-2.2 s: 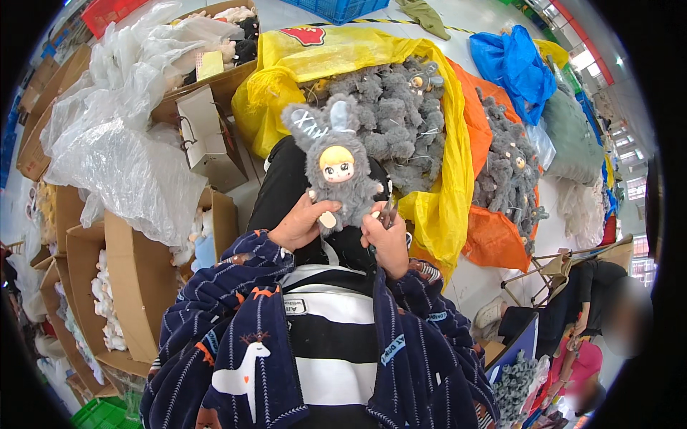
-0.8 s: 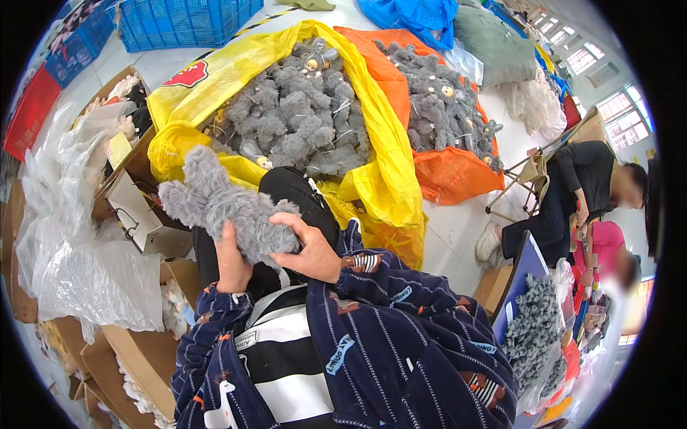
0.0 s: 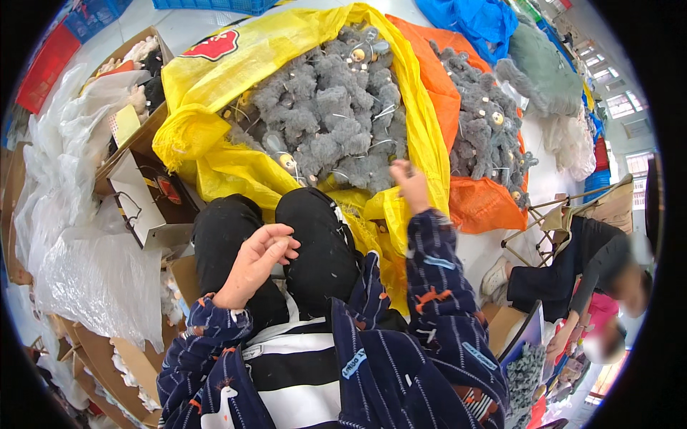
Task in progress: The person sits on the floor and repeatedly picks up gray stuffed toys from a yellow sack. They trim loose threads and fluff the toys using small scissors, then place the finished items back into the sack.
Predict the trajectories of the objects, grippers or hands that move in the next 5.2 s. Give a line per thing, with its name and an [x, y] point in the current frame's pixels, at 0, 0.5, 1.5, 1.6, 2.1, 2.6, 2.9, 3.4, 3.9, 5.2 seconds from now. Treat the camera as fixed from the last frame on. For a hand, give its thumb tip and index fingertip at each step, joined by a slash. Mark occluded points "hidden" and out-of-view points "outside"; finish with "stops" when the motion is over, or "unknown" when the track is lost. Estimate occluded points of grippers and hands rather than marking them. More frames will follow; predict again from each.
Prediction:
gray plush bunny doll: [363, 172] [345, 151] [286, 282] [289, 283] [284, 253] [271, 241] [264, 238] [259, 238] [266, 235] [261, 247]
small thread scissors: [409, 169] [394, 189] [337, 260] [338, 247] [350, 256] [362, 264] [339, 269] [338, 270] [353, 262] [323, 274]
left hand: [283, 242]/[291, 232] [301, 257]/[308, 247] [274, 258]/[286, 249] [281, 266]/[290, 253] [298, 285]/[298, 265] [290, 269]/[293, 251] [287, 267]/[286, 246] [290, 269]/[292, 247] [292, 274]/[299, 256] [267, 262]/[257, 227]
right hand: [395, 168]/[397, 163] [356, 146]/[357, 148] [307, 266]/[312, 239] [305, 257]/[306, 246] [317, 284]/[321, 267] [331, 272]/[329, 260] [319, 275]/[324, 271] [307, 280]/[317, 271] [323, 270]/[329, 263] [305, 297]/[303, 269]

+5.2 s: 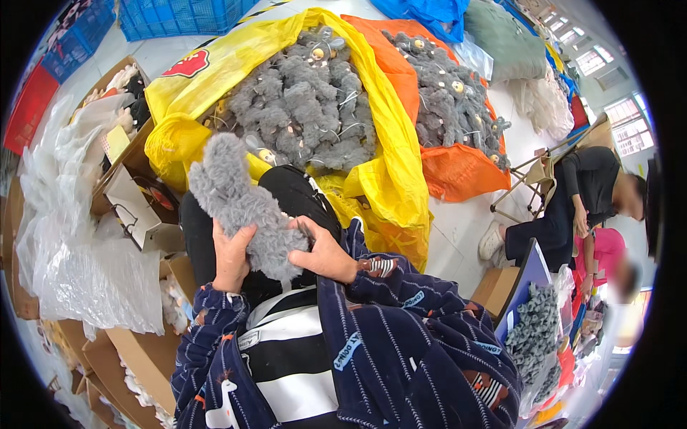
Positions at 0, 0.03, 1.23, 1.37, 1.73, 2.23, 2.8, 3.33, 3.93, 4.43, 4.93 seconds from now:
gray plush bunny doll: hidden hidden [337, 155] [337, 152] [332, 131] [269, 236] [282, 233] [275, 215] [256, 209] [257, 201] [245, 201]
small thread scissors: [305, 233] [304, 233] hidden hidden [371, 134] [316, 182] [321, 206] [337, 202] [347, 208] [317, 239] [349, 220]
left hand: [251, 223]/[240, 197] [251, 220]/[239, 196] [273, 211]/[279, 204] [277, 211]/[282, 205] [272, 210]/[274, 200] [263, 231]/[268, 217] [281, 268]/[268, 237] [286, 251]/[281, 232] [274, 239]/[273, 219] [276, 227]/[276, 212] [238, 206]/[252, 189]
right hand: [290, 256]/[286, 231] [290, 258]/[286, 233] [339, 172]/[339, 173] [341, 163]/[344, 162] [358, 133]/[359, 126] [294, 194]/[289, 193] [293, 213]/[298, 215] [311, 211]/[310, 196] [329, 213]/[319, 209] [300, 247]/[297, 229] [303, 262]/[295, 254]

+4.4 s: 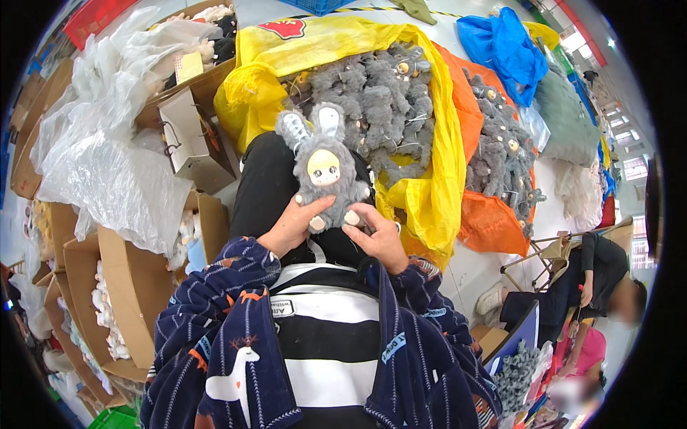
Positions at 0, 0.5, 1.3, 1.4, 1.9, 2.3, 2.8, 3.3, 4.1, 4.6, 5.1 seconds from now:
gray plush bunny doll: [324, 169] [314, 165] [360, 168] [443, 134] hidden hidden hidden hidden hidden hidden hidden
gray plush bunny doll: [352, 110] [352, 110] [352, 110] [352, 110] [352, 110] [385, 85] [378, 80] [339, 75] [335, 178] [332, 182] [334, 171]
small thread scissors: [365, 225] [398, 220] [441, 212] [445, 211] [402, 182] [401, 180] [398, 176] [394, 170] hidden hidden [386, 213]
left hand: [333, 199]/[335, 187] [309, 166]/[324, 157] [322, 190]/[323, 178] [322, 192]/[325, 180] [322, 170]/[330, 166] [335, 186]/[344, 182] [336, 183]/[347, 179] [334, 185]/[357, 158] [334, 246]/[332, 221] [330, 236]/[334, 216] [333, 219]/[332, 205]
right hand: [348, 226]/[350, 210] [342, 243]/[339, 232] [398, 197]/[388, 195] [469, 185]/[455, 179] [393, 174]/[390, 176] [378, 137]/[386, 136] [378, 131]/[379, 134] [383, 177]/[371, 174] [357, 188]/[360, 177] [358, 226]/[361, 211] [371, 213]/[368, 207]

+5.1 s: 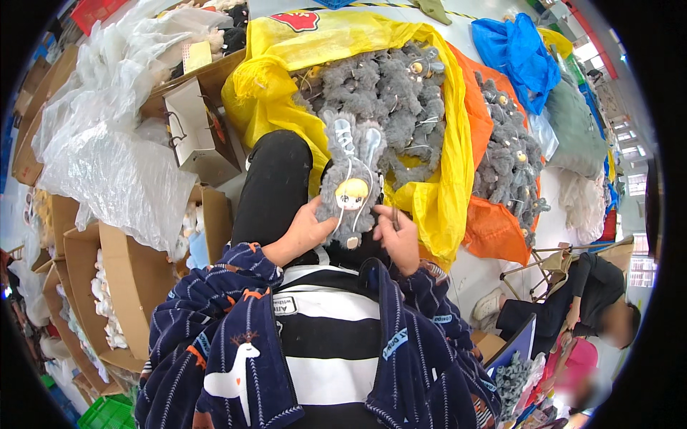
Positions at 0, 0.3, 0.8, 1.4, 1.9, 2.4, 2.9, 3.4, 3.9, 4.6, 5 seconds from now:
gray plush bunny doll: [351, 187] [353, 183] [348, 185] [337, 181] [332, 172] [322, 164] [374, 169] [528, 106] hidden hidden hidden
gray plush bunny doll: [362, 133] [362, 133] [362, 133] [362, 133] [362, 133] [362, 133] [362, 133] [362, 133] [361, 141] [344, 152] [356, 192]
small thread scissors: [394, 218] [360, 203] [350, 195] [406, 212] [369, 234] [376, 226] [382, 218] hidden hidden [379, 209] [376, 212]
left hand: [339, 221]/[339, 205] [340, 227]/[340, 205] [339, 227]/[333, 216] [341, 205]/[350, 197] [341, 194]/[344, 180] [312, 172]/[318, 152] [323, 170]/[336, 169] [333, 151]/[341, 150] [348, 176]/[354, 174] [352, 177]/[354, 168] [346, 226]/[348, 211]
right hand: [379, 217]/[376, 210] [357, 216]/[367, 181] [344, 208]/[352, 184] [380, 214]/[386, 197] [369, 218]/[366, 218] [346, 242]/[349, 232] [359, 220]/[365, 197] [473, 165]/[471, 155] [348, 166]/[351, 165] [364, 211]/[370, 202] [379, 177]/[379, 172]

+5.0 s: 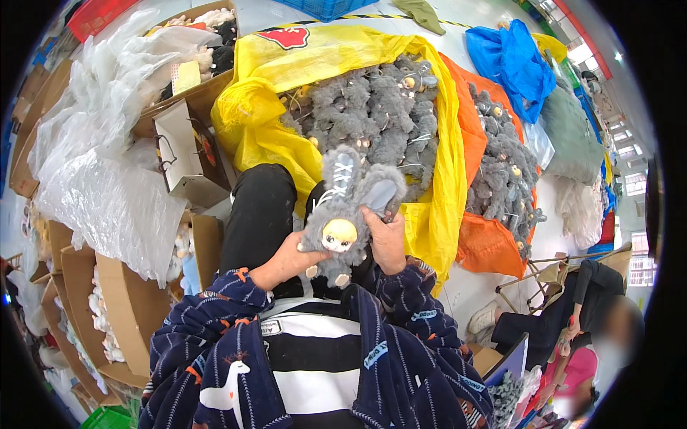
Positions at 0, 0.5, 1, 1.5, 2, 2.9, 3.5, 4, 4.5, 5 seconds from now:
gray plush bunny doll: [342, 223] [334, 209] [330, 185] [314, 196] [316, 208] [329, 212] stops
small thread scissors: [362, 243] [358, 247] [354, 251] [387, 242] [367, 247] [346, 224] [356, 221] [349, 231] [358, 221] [359, 245]
left hand: [332, 257]/[335, 241] [330, 240]/[332, 225] [325, 221]/[328, 202] [308, 199]/[314, 184] [305, 194]/[314, 191] [328, 224]/[337, 215] [332, 227]/[339, 211] [332, 227]/[338, 210] [333, 227]/[338, 210] [334, 223]/[336, 203]
right hand: [364, 209]/[365, 203] [350, 243]/[355, 236] [337, 253]/[337, 242] [364, 246]/[369, 226] [341, 254]/[347, 234] [346, 234]/[354, 213] [350, 228]/[356, 212] [343, 236]/[348, 216] [351, 228]/[353, 215] [353, 225]/[352, 213]

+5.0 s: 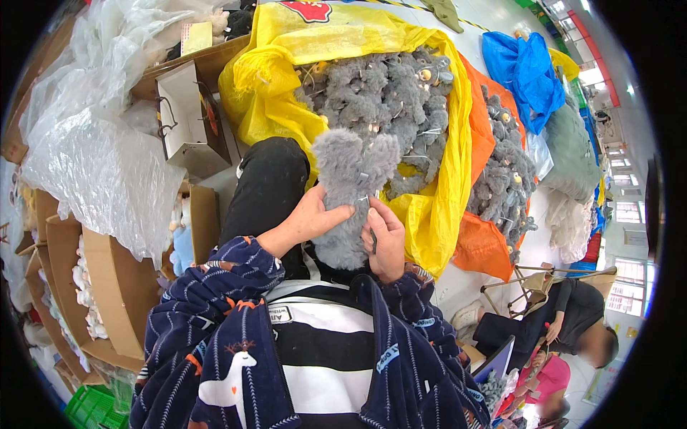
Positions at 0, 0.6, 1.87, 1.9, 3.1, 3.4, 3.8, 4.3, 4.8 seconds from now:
small thread scissors: [372, 234] [365, 220] [369, 204] [368, 204] [357, 210] [357, 210] [380, 214] [370, 214] [361, 213]
left hand: [351, 209]/[353, 188] [347, 212]/[351, 193] [351, 214]/[355, 193] [352, 214]/[356, 192] [349, 216]/[354, 197] [350, 217]/[354, 197] [350, 221]/[353, 192] [354, 224]/[354, 192] [355, 222]/[358, 197]
right hand: [369, 214]/[367, 200] [355, 219]/[364, 200] [366, 213]/[367, 200] [369, 213]/[367, 201] [360, 220]/[365, 204] [359, 219]/[364, 206] [358, 217]/[367, 199] [389, 218]/[391, 204] [362, 222]/[369, 207]

